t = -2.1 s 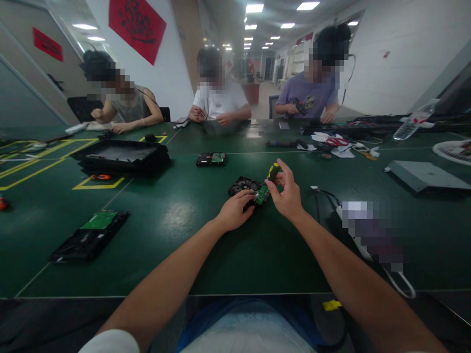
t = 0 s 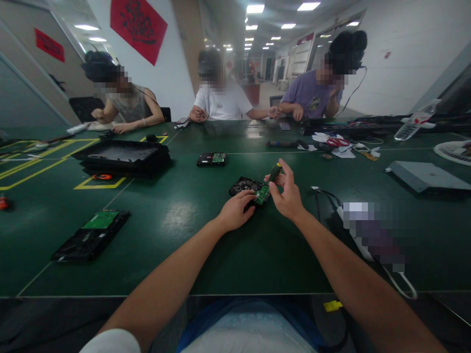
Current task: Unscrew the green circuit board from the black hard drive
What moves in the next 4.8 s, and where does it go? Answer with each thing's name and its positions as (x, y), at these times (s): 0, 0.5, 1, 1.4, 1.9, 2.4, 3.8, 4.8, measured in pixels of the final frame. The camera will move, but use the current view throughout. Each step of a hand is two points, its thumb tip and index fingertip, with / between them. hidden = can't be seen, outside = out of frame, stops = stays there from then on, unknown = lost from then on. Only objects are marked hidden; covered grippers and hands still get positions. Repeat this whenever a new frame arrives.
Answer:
left hand: (254, 207)/(259, 197) (254, 207)/(259, 197) (254, 207)/(258, 197) (254, 207)/(259, 197) (254, 207)/(259, 197) (254, 208)/(259, 196) (221, 181)/(216, 189) (257, 207)/(245, 214)

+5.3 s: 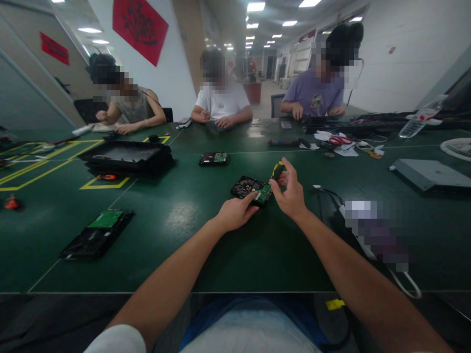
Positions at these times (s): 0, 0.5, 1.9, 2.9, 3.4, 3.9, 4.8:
left hand: (256, 208)/(256, 193) (255, 209)/(257, 196) (249, 203)/(247, 188) (249, 203)/(251, 193) stops

